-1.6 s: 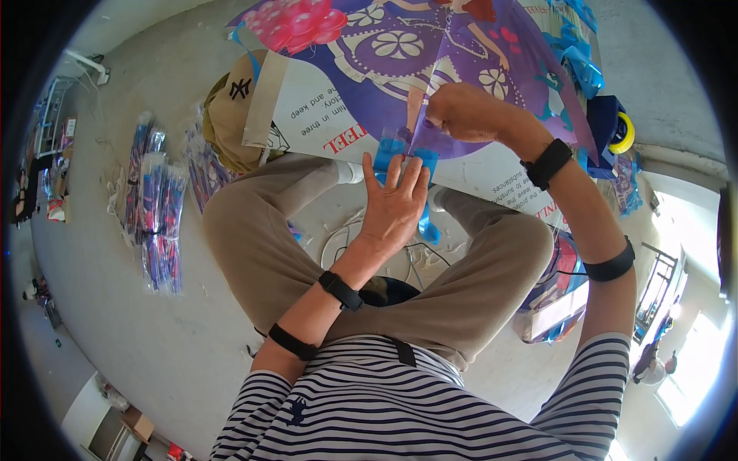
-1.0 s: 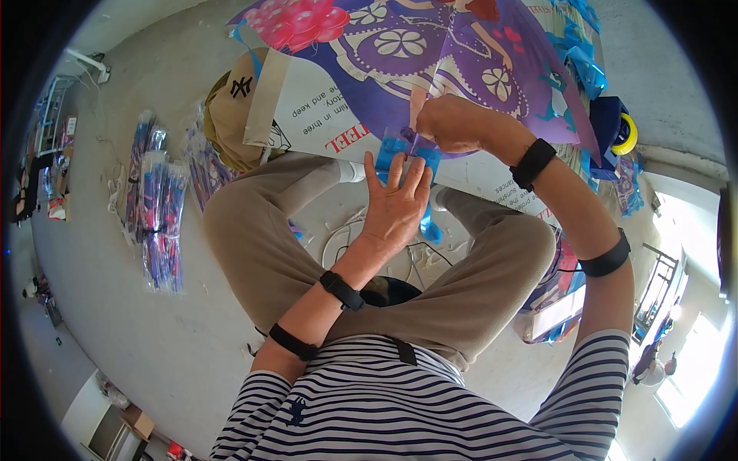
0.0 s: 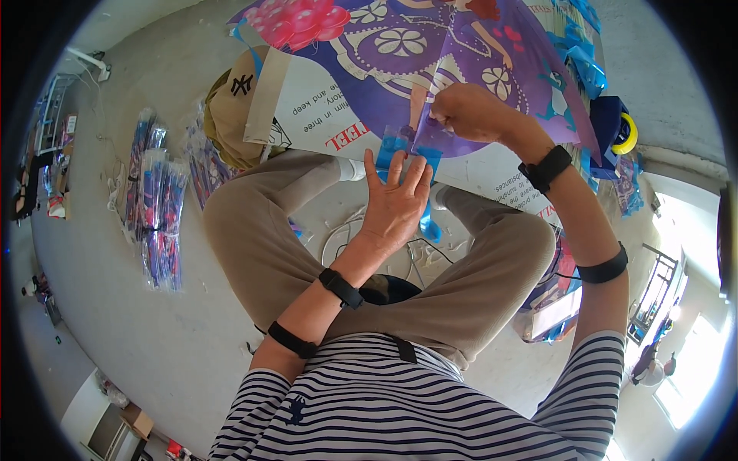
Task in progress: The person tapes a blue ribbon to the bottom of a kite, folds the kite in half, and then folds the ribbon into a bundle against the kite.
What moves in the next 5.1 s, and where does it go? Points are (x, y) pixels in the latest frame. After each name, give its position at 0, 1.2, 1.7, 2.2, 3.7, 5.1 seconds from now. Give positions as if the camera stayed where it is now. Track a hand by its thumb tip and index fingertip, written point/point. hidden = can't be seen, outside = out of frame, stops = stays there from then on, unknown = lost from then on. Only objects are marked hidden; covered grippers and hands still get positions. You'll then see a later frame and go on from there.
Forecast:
blue ribbon tail: (424, 165) (422, 164) (420, 164) (420, 165) (422, 163) (416, 187)
right hand: (452, 123)/(451, 121) (443, 132)/(446, 133) (443, 133)/(439, 133) (442, 132)/(438, 131) (441, 119)/(443, 111) (423, 147)/(437, 144)

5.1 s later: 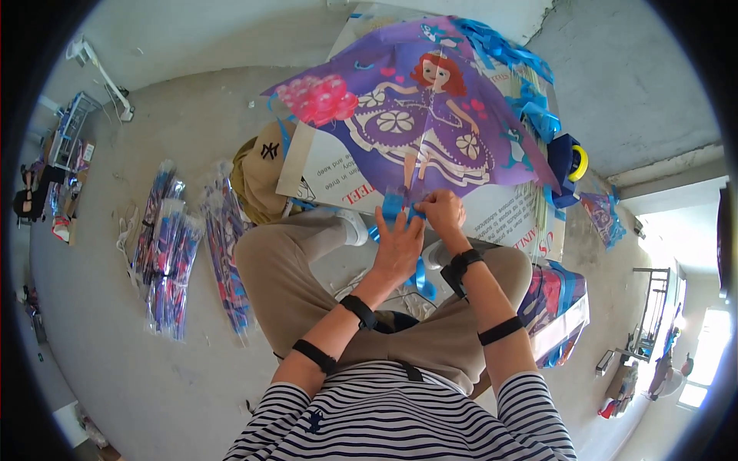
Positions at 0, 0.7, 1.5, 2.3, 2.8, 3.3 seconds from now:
purple princess kite: (424, 118) (429, 115) (416, 140) (323, 224) (376, 118) hidden
blue ribbon tail: (413, 236) (412, 252) (415, 266) (437, 256) (462, 244) (508, 148)
left hand: (408, 242)/(420, 219) (383, 236)/(374, 222) (418, 271)/(417, 270) (230, 95)/(243, 77) outside outside
right hand: (417, 204)/(428, 202) (426, 196)/(434, 197) (421, 187)/(430, 184) (411, 290)/(426, 280) (524, 85)/(524, 77) unknown

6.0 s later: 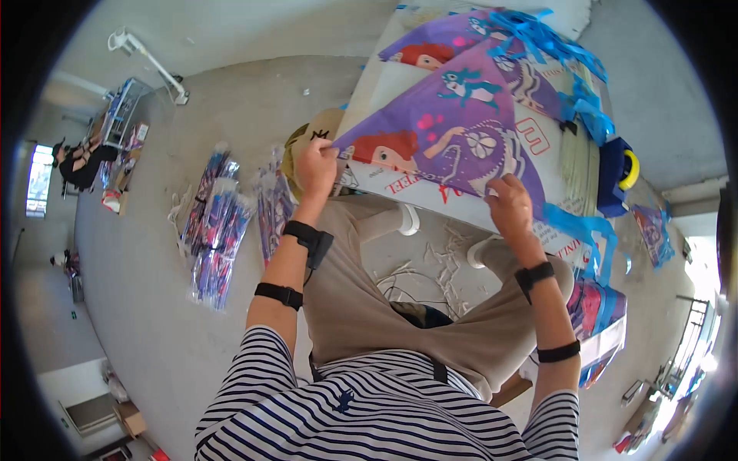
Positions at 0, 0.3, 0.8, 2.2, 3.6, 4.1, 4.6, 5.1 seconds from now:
left hand: (342, 148)/(338, 142) (334, 144)/(334, 145) (345, 143)/(340, 146) (389, 209)/(375, 166) (398, 193)/(387, 154) (418, 200)/(415, 162) (420, 208)/(419, 170) (436, 215)/(437, 179)
right hand: (496, 201)/(497, 189) (467, 195)/(469, 189) (474, 194)/(470, 192) (401, 215)/(400, 175) (400, 214)/(401, 176) (400, 212)/(400, 178) (419, 228)/(435, 187) (439, 225)/(462, 189)

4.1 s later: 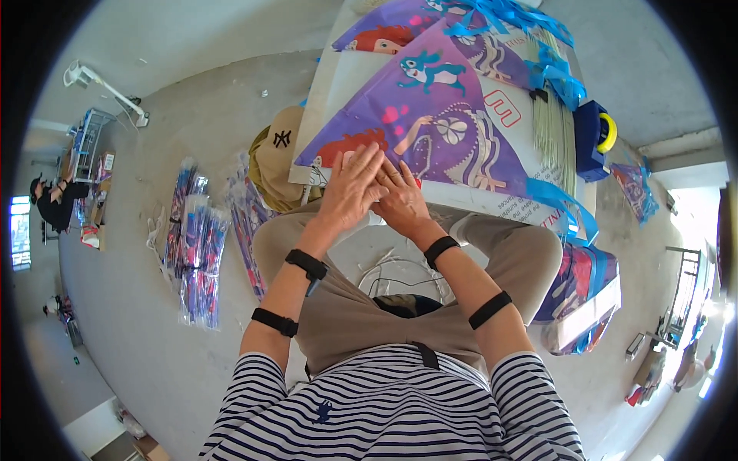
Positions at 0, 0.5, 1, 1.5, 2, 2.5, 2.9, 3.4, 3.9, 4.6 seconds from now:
blue ribbon tail: (563, 204) (563, 204) (563, 204) (563, 204) (565, 202) (560, 196) (568, 191) (601, 233) (559, 210) (557, 207)
left hand: (388, 191)/(380, 152) (391, 199)/(385, 160) (409, 204)/(405, 166) (439, 214)/(434, 172) (439, 216)/(435, 174) stops
right hand: (372, 206)/(367, 171) (394, 219)/(404, 175) (414, 212)/(433, 173) (450, 212)/(468, 176) (550, 184)/(547, 188) (564, 192)/(565, 198) (627, 209)/(620, 203) (668, 318)/(673, 322) (544, 177)/(551, 175) (552, 211)/(549, 205)

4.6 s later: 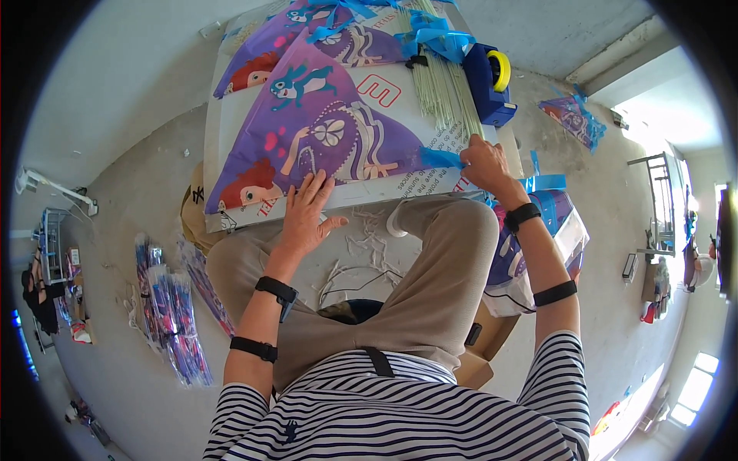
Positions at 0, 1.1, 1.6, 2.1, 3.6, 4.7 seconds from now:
blue ribbon tail: (473, 165) (500, 154) (497, 157) (493, 154) (502, 248) (501, 166)
right hand: (469, 170)/(464, 166) (543, 160)/(538, 152) (517, 181)/(516, 181) (503, 159)/(501, 158) (581, 320)/(582, 312) (600, 160)/(599, 160)

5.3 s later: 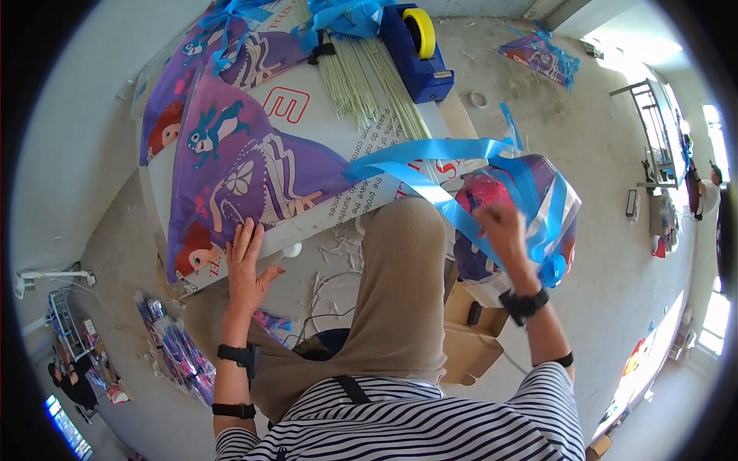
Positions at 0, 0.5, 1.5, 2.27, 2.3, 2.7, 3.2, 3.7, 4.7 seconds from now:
blue ribbon tail: (444, 198) (445, 186) (461, 145) (473, 141) (470, 138) (456, 136) (399, 164) (410, 156) (410, 156)
right hand: (475, 213)/(477, 218) (483, 211)/(474, 214) (493, 147)/(481, 158) (530, 131)/(533, 130) (542, 125)/(542, 130) (534, 120)/(535, 129) (426, 149)/(426, 139) (288, 249)/(269, 221) (287, 262)/(276, 228)

